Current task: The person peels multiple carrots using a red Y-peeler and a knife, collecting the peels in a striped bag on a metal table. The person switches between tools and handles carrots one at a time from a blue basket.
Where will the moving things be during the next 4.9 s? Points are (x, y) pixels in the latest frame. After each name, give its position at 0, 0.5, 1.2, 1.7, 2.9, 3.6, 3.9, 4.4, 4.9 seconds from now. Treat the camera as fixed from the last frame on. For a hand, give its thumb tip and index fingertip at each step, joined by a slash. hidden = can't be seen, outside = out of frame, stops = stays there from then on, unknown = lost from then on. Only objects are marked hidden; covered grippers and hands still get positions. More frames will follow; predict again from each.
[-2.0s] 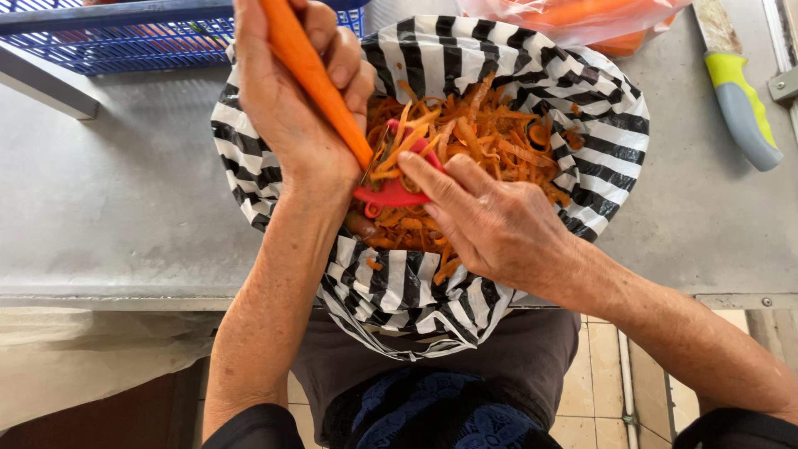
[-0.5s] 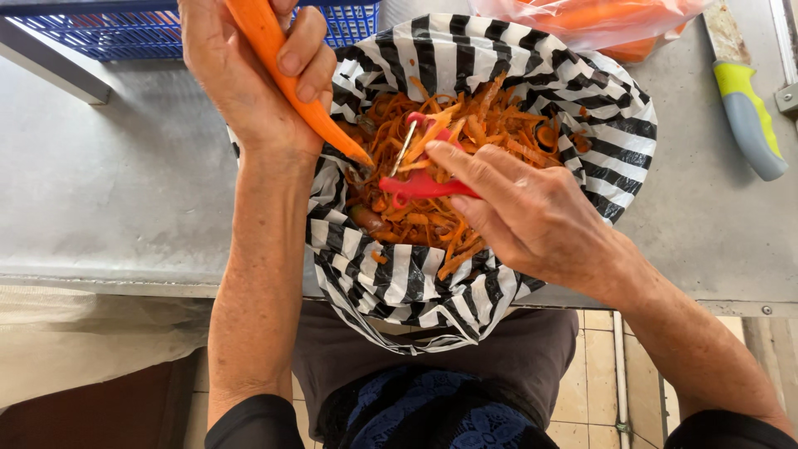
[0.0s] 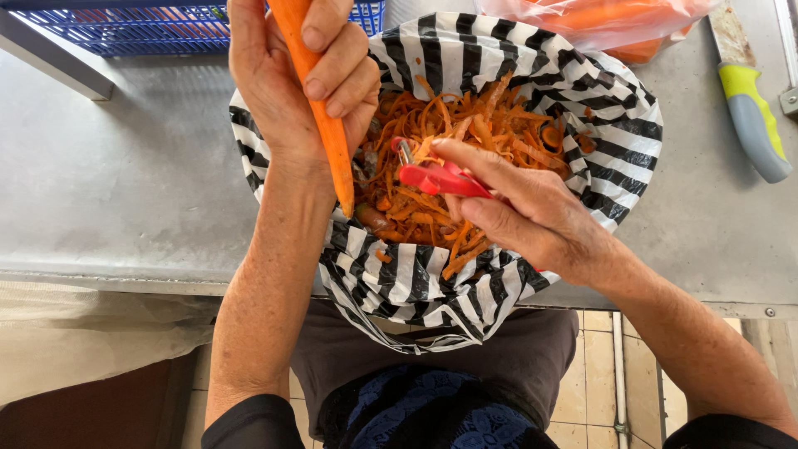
orange carrot: (314, 81) (310, 75) (327, 76) (318, 81) (347, 74) (338, 69) (302, 71) (350, 72) (313, 77)
red Y-peeler: (461, 185) (438, 205) (443, 190) (453, 194) (458, 177) (444, 181) (439, 207) (448, 181) (457, 203)
left hand: outside/(295, 19) outside/(294, 28) outside/(326, 43) outside/(319, 32) outside/(346, 21) outside/(325, 32) outside/(275, 26) outside/(346, 49) outside/(299, 42)
right hand: (470, 206)/(442, 143) (439, 225)/(419, 175) (439, 217)/(430, 154) (463, 217)/(450, 160) (456, 193)/(433, 133) (451, 203)/(439, 146) (434, 228)/(415, 173) (451, 202)/(438, 153) (470, 216)/(452, 170)

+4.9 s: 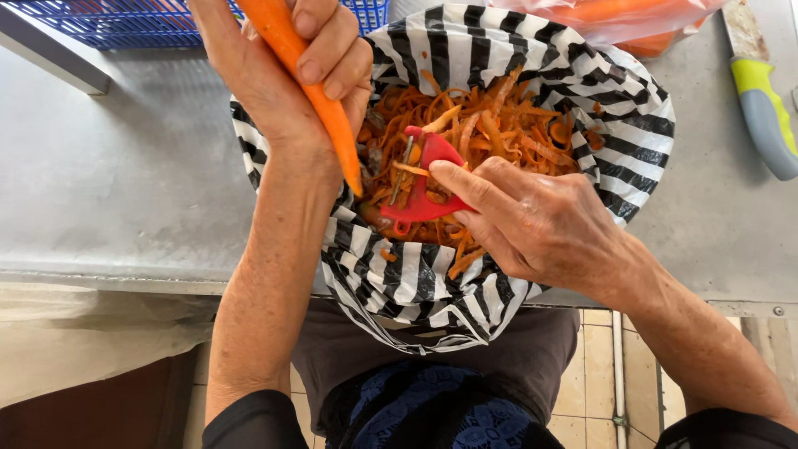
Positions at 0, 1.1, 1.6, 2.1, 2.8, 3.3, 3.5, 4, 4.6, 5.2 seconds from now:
orange carrot: (307, 72) (367, 85) (397, 85) (399, 86) (407, 83) (454, 104) (449, 108) (436, 113) (431, 135) (413, 134)
red Y-peeler: (455, 200) (520, 152) (514, 153) (556, 131) (593, 116) (683, 125) (678, 138) (664, 142) stops
knife with green and grey handle: (751, 65) (751, 65) (751, 65) (751, 65) (751, 65) (751, 65) (751, 65) (763, 46) (611, 180) (519, 165)
left hand: outside/(293, 36) outside/(404, 32) (468, 78)/(480, 12) (458, 73)/(467, 61) (458, 56)/(464, 36) (503, 63)/(484, 71) (495, 84)/(477, 85) (498, 107)/(481, 92) (508, 96)/(479, 115) (460, 110)/(460, 115)
right hand: (468, 213)/(449, 167) (527, 135)/(479, 85) (524, 145)/(475, 107) (567, 117)/(515, 77) (605, 92)/(549, 35) (646, 135)/(651, 100) (666, 121)/(687, 92) (783, 94)/outside (628, 245)/(660, 187) (559, 225)/(569, 174)

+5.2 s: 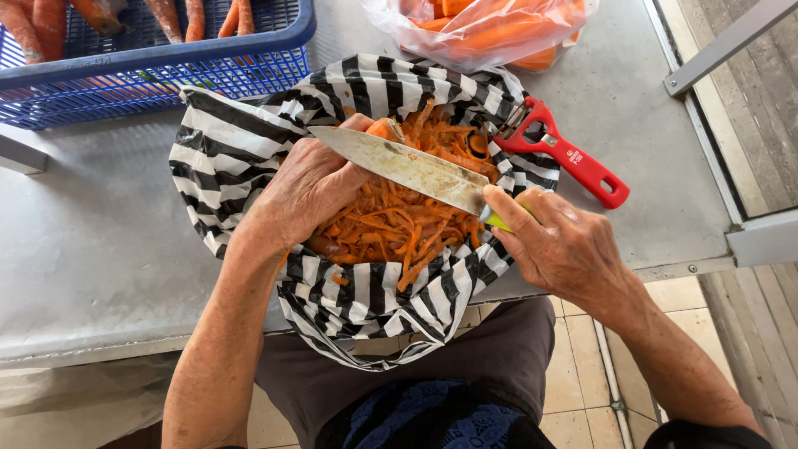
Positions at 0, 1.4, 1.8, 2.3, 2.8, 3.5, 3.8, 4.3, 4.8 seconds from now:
orange carrot: (343, 175) (332, 176) (339, 178) (339, 173) (335, 170) (332, 172) (332, 174) (334, 178) (317, 167)
knife with green and grey handle: (449, 187) (417, 179) (403, 165) (428, 158) (421, 174) (422, 172) (424, 171) (431, 142) (421, 180)
left hand: (378, 150)/(386, 151) (376, 169)/(370, 149) (385, 174)/(379, 153) (378, 165)/(354, 173) (361, 166)/(369, 133) (370, 163)/(369, 131) (371, 161)/(378, 145) (382, 164)/(372, 121) (360, 155)/(365, 130)
right hand: (494, 235)/(490, 190) (465, 213)/(456, 162) (451, 204)/(441, 148) (476, 201)/(468, 140) (471, 208)/(463, 154) (474, 211)/(467, 153) (476, 208)/(467, 152) (484, 190)/(469, 135) (474, 212)/(467, 159)

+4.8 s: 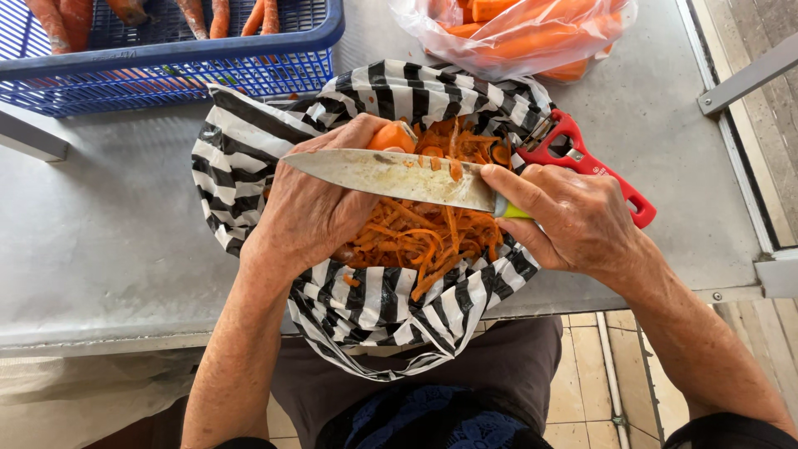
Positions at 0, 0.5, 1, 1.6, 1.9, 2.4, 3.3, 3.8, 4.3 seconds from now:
orange carrot: (342, 168) (343, 163) (358, 167) (358, 173) (352, 170) (360, 173) (369, 176) (378, 185) (405, 205)
knife with green and grey handle: (443, 185) (443, 178) (428, 160) (417, 178) (429, 172) (446, 153) (450, 162) (449, 171) (435, 157)
left hand: (386, 159)/(391, 133) (405, 163)/(397, 139) (427, 168)/(417, 141) (416, 186)/(413, 150) (410, 173)/(408, 144) (428, 161)/(405, 153) (427, 170)/(410, 172) (426, 182)/(419, 174) (484, 226)/(452, 198)
right hand: (495, 221)/(492, 167) (492, 221)/(491, 161) (474, 211)/(470, 152) (470, 213)/(469, 156) (475, 214)/(479, 154) (488, 206)/(472, 152) (497, 212)/(479, 164) (492, 214)/(478, 161) (477, 202)/(463, 144)

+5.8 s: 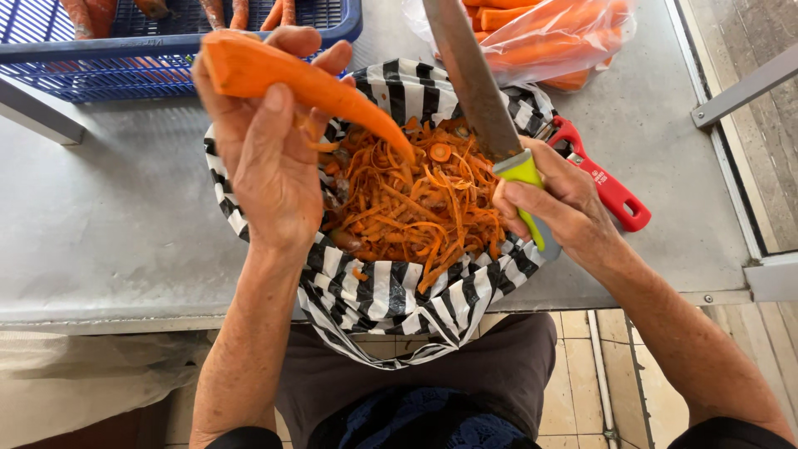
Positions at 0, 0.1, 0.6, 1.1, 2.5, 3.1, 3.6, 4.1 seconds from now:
orange carrot: (309, 87) (327, 88) (318, 153) (351, 195) (380, 219) (358, 227) (363, 230) (346, 228)
knife with green and grey handle: (493, 125) (491, 128) (507, 135) (495, 148) (437, 172) (401, 183) (404, 166) (418, 177)
left hand: (281, 90)/(244, 42) (315, 86)/(269, 38) (280, 127)/(298, 137) (384, 196)/(362, 174) (377, 190)/(388, 159) (346, 196)/(367, 177) (363, 206)/(360, 165) (340, 202)/(342, 159)
right hand: (515, 186)/(492, 149) (514, 189)/(490, 149) (526, 189)/(499, 147) (512, 198)/(492, 146) (467, 212)/(455, 171) (449, 222)/(437, 169) (447, 207)/(437, 158) (460, 216)/(438, 164)

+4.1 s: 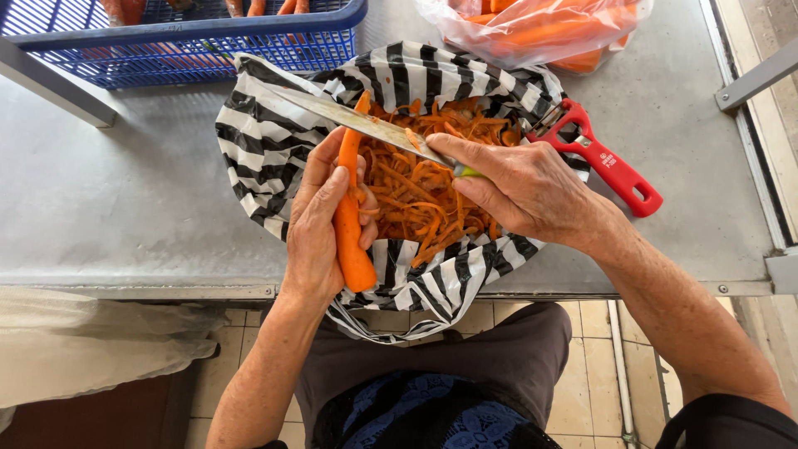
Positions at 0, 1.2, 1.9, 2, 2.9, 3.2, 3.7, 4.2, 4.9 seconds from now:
orange carrot: (348, 197) (372, 196) (379, 208) (376, 204) (391, 219) (393, 200) (385, 169) (402, 199) (405, 198)
knife with green and grey handle: (418, 147) (459, 127) (474, 95) (465, 119) (475, 104) (472, 95) (466, 122) (454, 106) (454, 106)
left hand: (341, 170)/(345, 130) (370, 144)/(395, 115) (386, 156)/(420, 148) (377, 152)/(408, 144) (404, 159)/(435, 167) (419, 137)/(450, 129) (424, 113)/(455, 87) (450, 153)/(478, 114) (428, 185)/(471, 107)
right hand: (459, 186)/(437, 134) (480, 161)/(460, 108) (491, 136)/(479, 79) (487, 156)/(470, 98) (502, 141)/(471, 91) (496, 121)/(478, 83) (492, 138)/(489, 99) (480, 139)/(481, 131) (477, 178)/(460, 127)

